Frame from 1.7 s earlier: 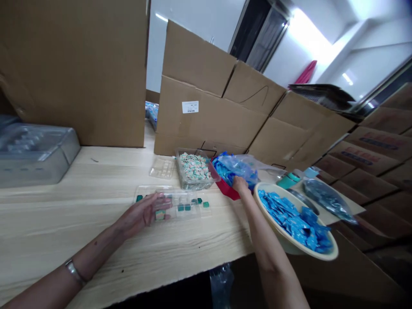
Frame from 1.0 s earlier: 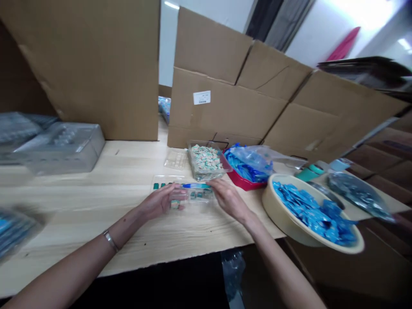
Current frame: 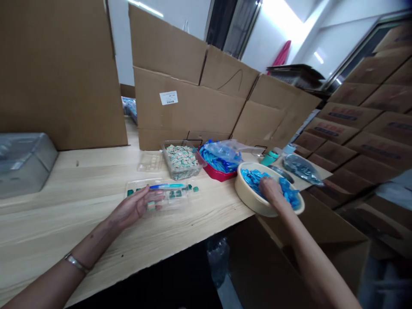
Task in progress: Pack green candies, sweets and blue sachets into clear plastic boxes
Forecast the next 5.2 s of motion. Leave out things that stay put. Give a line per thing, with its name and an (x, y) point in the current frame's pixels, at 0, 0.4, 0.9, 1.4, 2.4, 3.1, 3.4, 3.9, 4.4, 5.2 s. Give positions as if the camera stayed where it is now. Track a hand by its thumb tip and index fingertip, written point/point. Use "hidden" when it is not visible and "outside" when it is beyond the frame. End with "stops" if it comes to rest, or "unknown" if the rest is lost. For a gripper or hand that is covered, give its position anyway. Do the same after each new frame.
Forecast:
clear plastic box: (166, 197) (170, 197) (170, 198) (170, 198) (167, 195) (124, 196) (103, 239) (103, 255) (133, 237) (108, 244)
blue and teal stick: (167, 186) (171, 187) (167, 188) (170, 187) (167, 184) (122, 181) (102, 218) (99, 232) (128, 219) (109, 226)
blue patterned sachet: hidden (219, 175) (180, 192) (183, 195) (181, 191) (136, 197) (120, 237) (120, 249) (148, 233) (132, 240)
blue patterned sachet: hidden (226, 168) (184, 184) (191, 184) (223, 190) stops
clear tray of green candies: (183, 191) (183, 191) hidden hidden hidden (183, 192) (184, 190) (187, 188) (164, 201) (168, 219)
left hand: (151, 189)/(158, 188) (151, 190)/(158, 190) (152, 189)/(159, 190) (152, 189)/(159, 190) (151, 188)/(156, 187) (96, 190)/(111, 187) (67, 238)/(85, 231) (66, 255)/(84, 243) (101, 241)/(110, 231) (150, 243)/(145, 219)
right hand: (262, 183)/(261, 184) (233, 168)/(231, 171) (191, 184)/(191, 186) (201, 182)/(200, 184) (186, 187)/(184, 183) (193, 194)/(187, 187) (183, 201)/(174, 195) (191, 195)/(179, 190) (175, 221)/(159, 218) (176, 239)/(163, 235)

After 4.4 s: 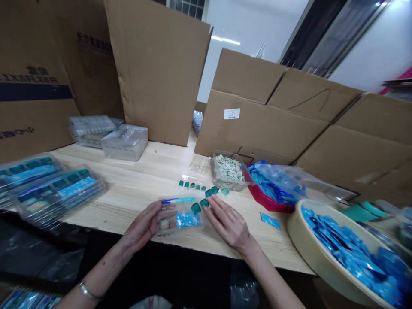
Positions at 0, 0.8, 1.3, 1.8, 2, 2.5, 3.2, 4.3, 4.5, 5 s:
clear plastic box: (178, 215) (162, 212) stops
blue and teal stick: (178, 201) (165, 200) stops
blue patterned sachet: (188, 220) (176, 219) (169, 218) stops
clear tray of green candies: (209, 198) (207, 217) (216, 226) stops
left hand: (163, 205)/(168, 202) (190, 226)/(191, 206) (210, 245)/(214, 231) (212, 244)/(214, 245) (213, 244)/(214, 244) (213, 243)/(217, 233) (211, 244)/(214, 243) (213, 245)/(217, 243) stops
right hand: (215, 219)/(205, 210) (209, 238)/(200, 228) (226, 229)/(220, 221) (221, 231)/(216, 223) (222, 233)/(217, 225) (223, 235)/(217, 228) (219, 232)/(214, 227) (227, 231)/(223, 226) (230, 237)/(222, 230) (227, 233)/(223, 232)

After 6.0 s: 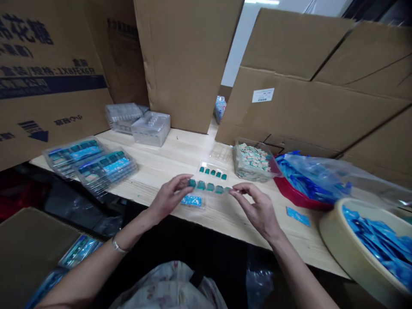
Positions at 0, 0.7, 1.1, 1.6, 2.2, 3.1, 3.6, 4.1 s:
clear plastic box: (188, 197) (186, 196) (186, 195) (185, 207) (108, 156) (106, 163) (102, 162) (102, 162)
blue and teal stick: (188, 183) (187, 184) (187, 183) (184, 191) (98, 145) (95, 154) (88, 155) hidden
blue patterned sachet: (191, 201) (193, 200) (191, 199) (191, 211) (120, 157) (116, 163) (113, 162) (113, 162)
clear tray of green candies: (210, 186) (188, 188) (187, 187) (185, 197) (105, 149) (101, 158) (98, 157) (98, 157)
left hand: (191, 190)/(191, 176) (173, 181)/(171, 175) (175, 185)/(174, 181) (169, 191)/(169, 184) (76, 153)/(76, 150) (69, 163)/(72, 157) (89, 192)/(97, 185) (197, 173)/(200, 168)
right hand: (234, 193)/(233, 190) (202, 185)/(204, 182) (202, 187)/(205, 190) (199, 193)/(204, 186) (121, 136)/(123, 137) (117, 140)/(115, 145) (200, 172)/(203, 164) (213, 185)/(214, 173)

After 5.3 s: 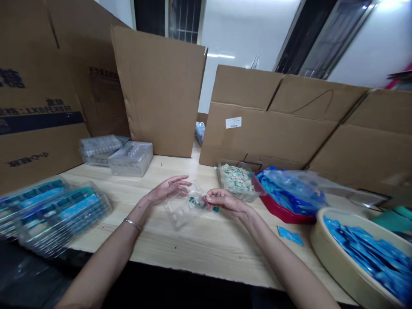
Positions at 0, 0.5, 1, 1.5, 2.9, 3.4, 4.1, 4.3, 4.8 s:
clear plastic box: (185, 206) (200, 201) (196, 184) (195, 183) (196, 185) (196, 186) (201, 191) (205, 189) (207, 193)
left hand: (179, 185)/(188, 177) (189, 191)/(190, 180) (182, 184)/(183, 182) (182, 184)/(183, 181) (184, 185)/(185, 181) (184, 185)/(184, 182) (188, 188)/(189, 184) (191, 186)/(193, 184) (195, 190)/(196, 187)
right hand: (207, 199)/(206, 202) (202, 206)/(202, 190) (242, 175)/(240, 175) (236, 175)/(236, 173) (238, 174)/(235, 173) (239, 174)/(237, 173) (243, 178)/(241, 178) (244, 175)/(242, 175) (246, 185)/(242, 186)

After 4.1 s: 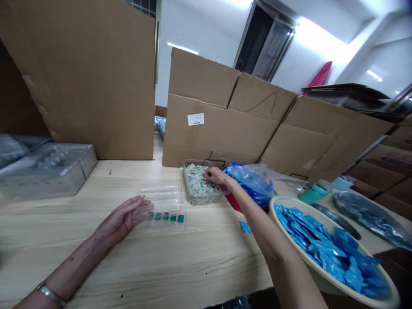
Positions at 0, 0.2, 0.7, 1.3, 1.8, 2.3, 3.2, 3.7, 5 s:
left hand: (142, 203)/(144, 197) (147, 201)/(149, 196) (152, 204)/(153, 199) (146, 201)/(148, 196) (147, 202)/(149, 196) stops
right hand: (209, 179)/(207, 179) (210, 175)/(207, 176) (211, 186)/(208, 187) (206, 180)/(207, 178) (207, 182)/(208, 182) (207, 176)/(206, 175) (205, 177)/(205, 175) (205, 185)/(203, 180) (198, 181)/(198, 180)

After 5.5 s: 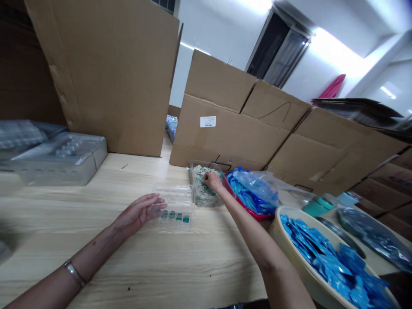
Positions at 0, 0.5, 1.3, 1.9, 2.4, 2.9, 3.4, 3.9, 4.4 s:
blue patterned sachet: (250, 234) (250, 234) (250, 234) (250, 234) (250, 234) (250, 234) (250, 234) (251, 233) (234, 225)
clear plastic box: (173, 203) (172, 201) (173, 202) (171, 204) (167, 206) (170, 208) (171, 205) (177, 211) (182, 223)
small white and green sweet packet: hidden hidden hidden (169, 201) (159, 208) (157, 208) (156, 208) (160, 212) (167, 227)
left hand: (158, 200)/(160, 196) (158, 199)/(159, 196) (158, 199)/(160, 196) (157, 198)/(161, 196) (157, 198)/(158, 198) (157, 201)/(160, 200) (157, 200)/(160, 198) (160, 204)/(164, 203) (169, 216)/(172, 214)
right hand: (205, 182)/(204, 180) (207, 181)/(206, 179) (206, 182)/(202, 182) (168, 204)/(171, 197) (162, 205)/(159, 210) (160, 211)/(157, 211) (220, 185)/(218, 185) (251, 242)/(244, 231) (240, 233)/(229, 223)

